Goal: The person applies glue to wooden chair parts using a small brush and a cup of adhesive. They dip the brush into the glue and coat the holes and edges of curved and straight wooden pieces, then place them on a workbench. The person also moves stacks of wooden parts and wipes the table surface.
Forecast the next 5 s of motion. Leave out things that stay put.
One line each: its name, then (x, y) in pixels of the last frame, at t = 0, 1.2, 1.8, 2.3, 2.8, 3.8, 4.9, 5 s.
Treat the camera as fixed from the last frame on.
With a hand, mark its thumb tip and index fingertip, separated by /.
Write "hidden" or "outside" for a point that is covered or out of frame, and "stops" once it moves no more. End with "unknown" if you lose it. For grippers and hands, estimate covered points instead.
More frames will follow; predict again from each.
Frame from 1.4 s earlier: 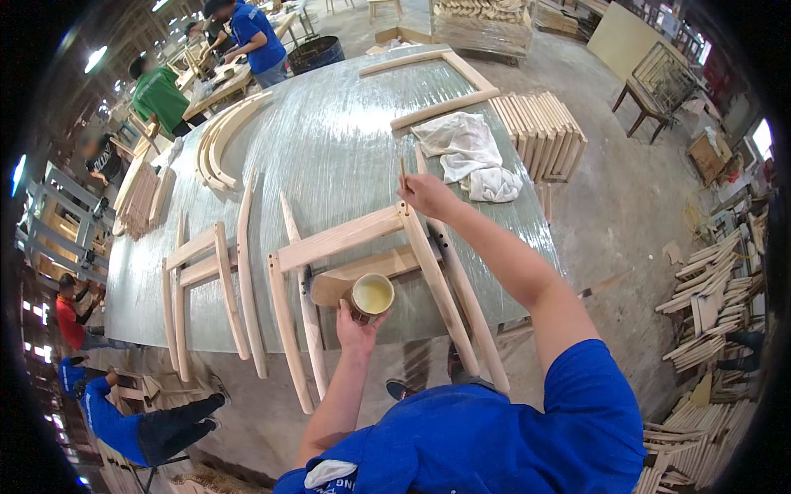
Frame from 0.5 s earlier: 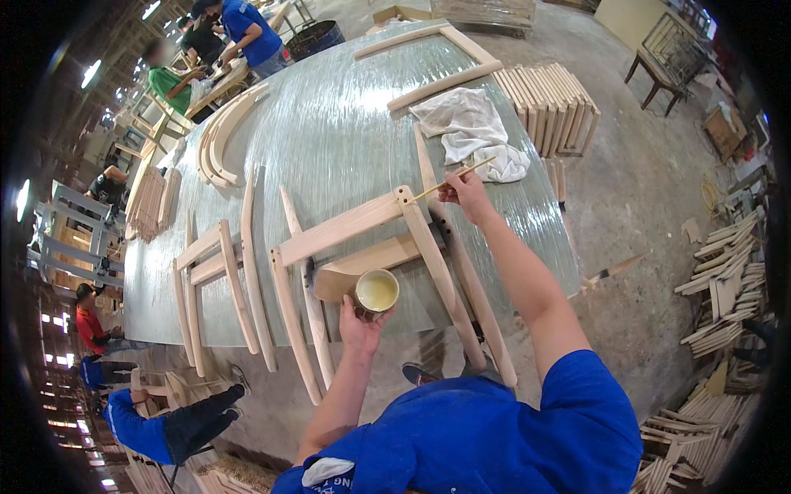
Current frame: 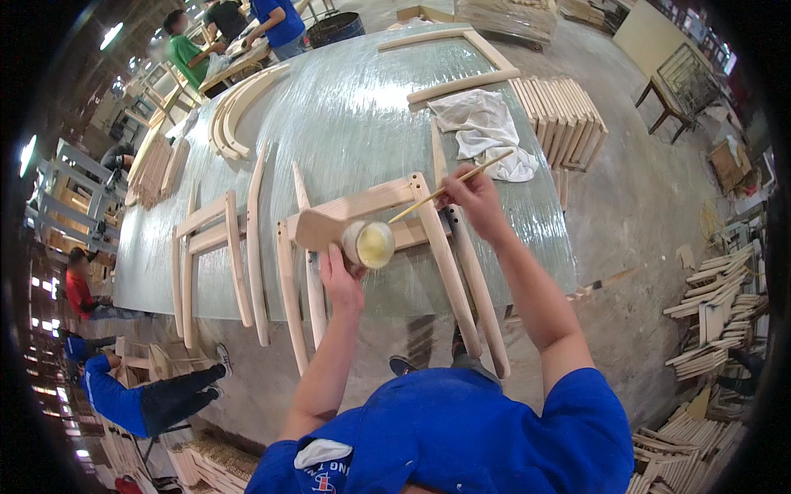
glue cup with flat wooden tab: (370, 245) (432, 210) (438, 205) (429, 203) (422, 204) (391, 258) (390, 276) (387, 275)
thin wooden glue brush: (451, 186) (489, 204) (499, 186) (491, 184) (486, 200) (488, 190) (459, 185) (474, 178)
left hand: (332, 248)/(339, 237) (396, 208)/(407, 202) (404, 204)/(415, 200) (392, 196)/(403, 190) (383, 201)/(393, 194) (359, 261)/(367, 253) (358, 278)/(369, 270) (356, 279)/(367, 271)
right hand: (446, 180)/(449, 186) (492, 197)/(490, 203) (500, 178)/(499, 178) (477, 183)/(481, 189) (486, 195)/(486, 195) (477, 194)/(484, 193) (452, 192)/(461, 190) (468, 181)/(476, 184)

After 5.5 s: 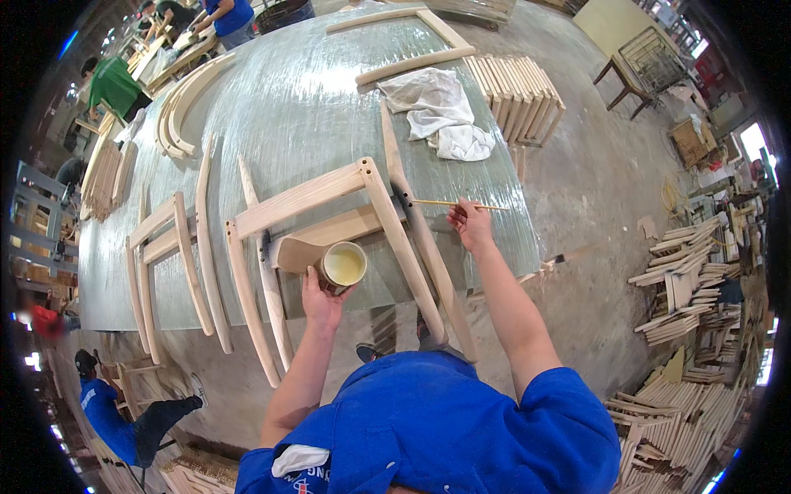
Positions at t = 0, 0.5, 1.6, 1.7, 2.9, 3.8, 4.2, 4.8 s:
glue cup with flat wooden tab: (342, 266) (343, 269) (346, 272) (346, 272) (452, 157) stops
thin wooden glue brush: (457, 204) (456, 198) (460, 198) (459, 200) (489, 184) stops
wooden chair frame: (319, 214) (319, 214) (319, 214) (319, 214) (319, 218) (313, 217) (318, 216) (325, 231)
wooden chair frame: (164, 235) (164, 235) (164, 235) (164, 235) (164, 235) (139, 264) (133, 261) (147, 274)
left hand: (310, 269)/(319, 260) (311, 274)/(321, 265) (313, 277)/(324, 267) (314, 277)/(325, 267) (255, 211)/(244, 200) (201, 344)/(201, 348) (183, 345)/(189, 345) (270, 322)/(250, 307)
right hand: (463, 198)/(463, 202) (460, 192)/(458, 197) (458, 189)/(459, 195) (458, 188)/(459, 195) (478, 210)/(465, 208) (413, 245)/(409, 245) (426, 255)/(424, 256) (450, 331)/(459, 314)

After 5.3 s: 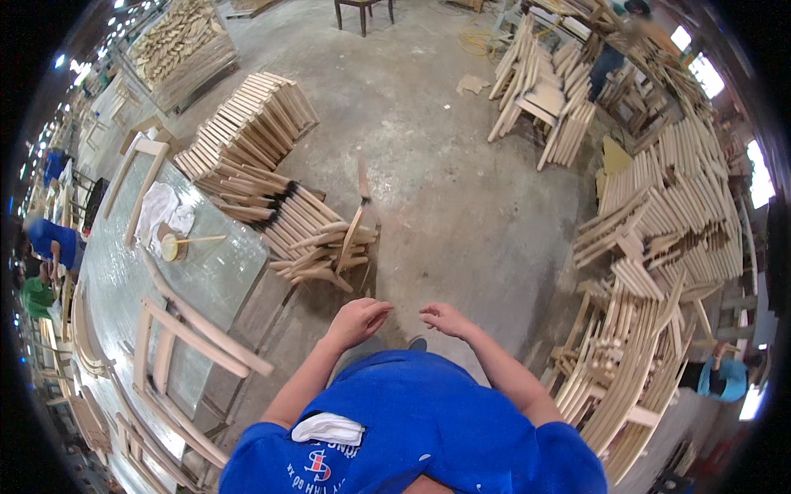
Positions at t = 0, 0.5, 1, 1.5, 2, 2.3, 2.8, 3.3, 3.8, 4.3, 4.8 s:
left hand: (385, 317)/(389, 308) (432, 140)/(431, 139) (407, 97)/(408, 98) (343, 116)/(343, 122) (305, 33)/(305, 35) (290, 46)/(291, 50) (239, 52)/(239, 58) (203, 50)/(204, 53) (158, 59)/(160, 60) (169, 6)/(172, 6) outside
right hand: (419, 317)/(419, 313) (511, 226)/(510, 229) (508, 138)/(508, 140) (432, 40)/(432, 42) (402, 43)/(404, 44) (338, 13)/(338, 14) (291, 21)/(293, 23) (235, 33)/(238, 35) outside outside outside

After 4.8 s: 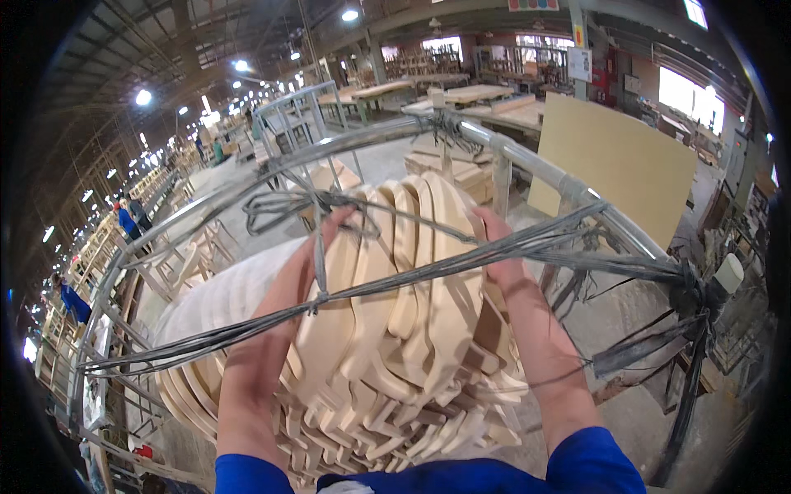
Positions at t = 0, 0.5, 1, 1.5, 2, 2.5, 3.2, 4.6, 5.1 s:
bunch of curved wooden backrests: (405, 266) (401, 277) (420, 346) (425, 339) (390, 454) hidden hidden hidden hidden
left hand: (351, 207)/(365, 217) (364, 239)/(368, 230) (389, 411)/(375, 348) (381, 387)/(395, 377) outside unknown
right hand: (479, 217)/(469, 214) (459, 205)/(443, 206) (505, 340)/(471, 329) (520, 353)/(481, 334) (504, 483)/(448, 448) unknown

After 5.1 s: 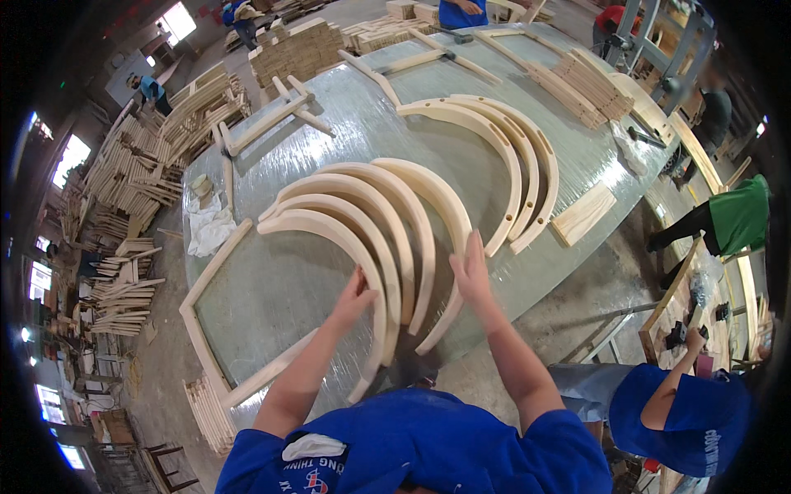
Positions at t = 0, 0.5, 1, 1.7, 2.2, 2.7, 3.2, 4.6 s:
bunch of curved wooden backrests: (377, 235) (418, 219) (408, 198) (428, 223) (437, 274) hidden hidden outside
left hand: (380, 293)/(367, 258) (432, 280)/(407, 235) (395, 286)/(389, 241) (406, 339)/(399, 293) (412, 317)/(408, 270) (437, 412)/(438, 418) outside unknown
right hand: (455, 257)/(472, 231) (464, 278)/(493, 258) (421, 223)/(437, 206) (446, 281)/(459, 269) (471, 372)/(479, 360) (385, 486)/(396, 482) outside outside

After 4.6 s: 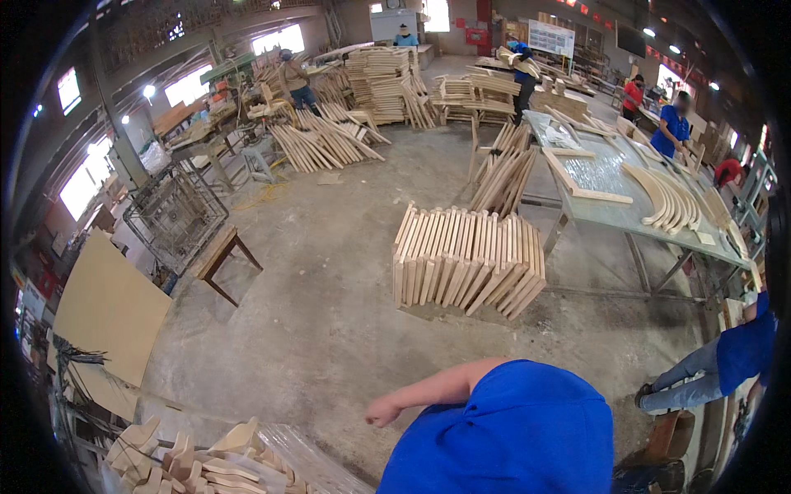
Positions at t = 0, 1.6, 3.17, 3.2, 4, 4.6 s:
white foam wrapping sheet: hidden outside (546, 476) stops
left hand: (214, 472)/(189, 464) (538, 467)/(529, 460) (502, 467)/(499, 468) (496, 465)/(494, 465) (332, 331)/(334, 334) (298, 223)/(301, 224)
right hand: (376, 428)/(369, 426) (486, 460)/(476, 473) (458, 382)/(452, 386) (452, 375)/(446, 378) (401, 294)/(402, 296) (391, 270)/(394, 274)

